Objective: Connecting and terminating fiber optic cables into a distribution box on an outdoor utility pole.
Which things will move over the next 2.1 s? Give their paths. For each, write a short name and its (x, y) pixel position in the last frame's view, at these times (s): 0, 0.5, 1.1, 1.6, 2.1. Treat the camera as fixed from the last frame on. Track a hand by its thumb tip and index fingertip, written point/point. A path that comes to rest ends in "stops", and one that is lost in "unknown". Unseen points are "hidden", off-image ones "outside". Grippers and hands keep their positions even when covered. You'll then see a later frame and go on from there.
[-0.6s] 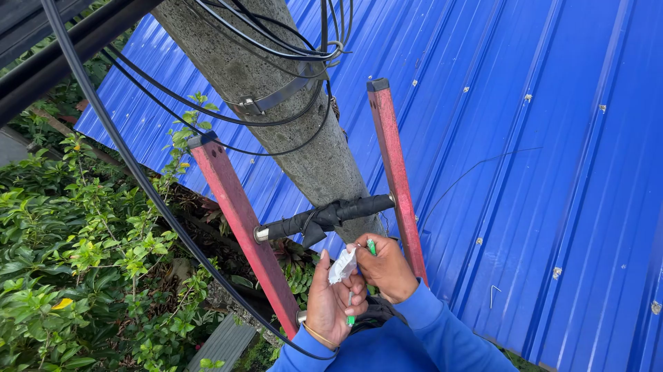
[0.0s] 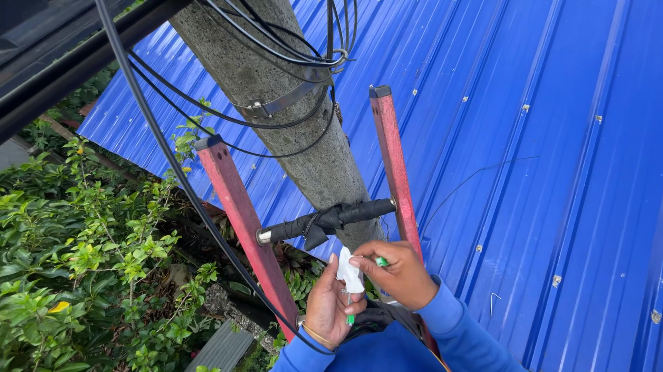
white cleaning wipe: (349, 271) (347, 257) (345, 269) stops
green-tipped fiber connector: (379, 262) (381, 260) (372, 287) (373, 271) (373, 276)
green-tipped fiber connector: (350, 313) (338, 310) (339, 322) stops
left hand: (329, 255)/(353, 264) (337, 264)/(341, 268) (342, 272)/(345, 269) (343, 272)/(344, 277) (343, 271)/(345, 275)
right hand: (354, 265)/(352, 260) (376, 245)/(369, 260) (368, 263)/(357, 279) (377, 269)/(368, 265) (367, 279)/(363, 267)

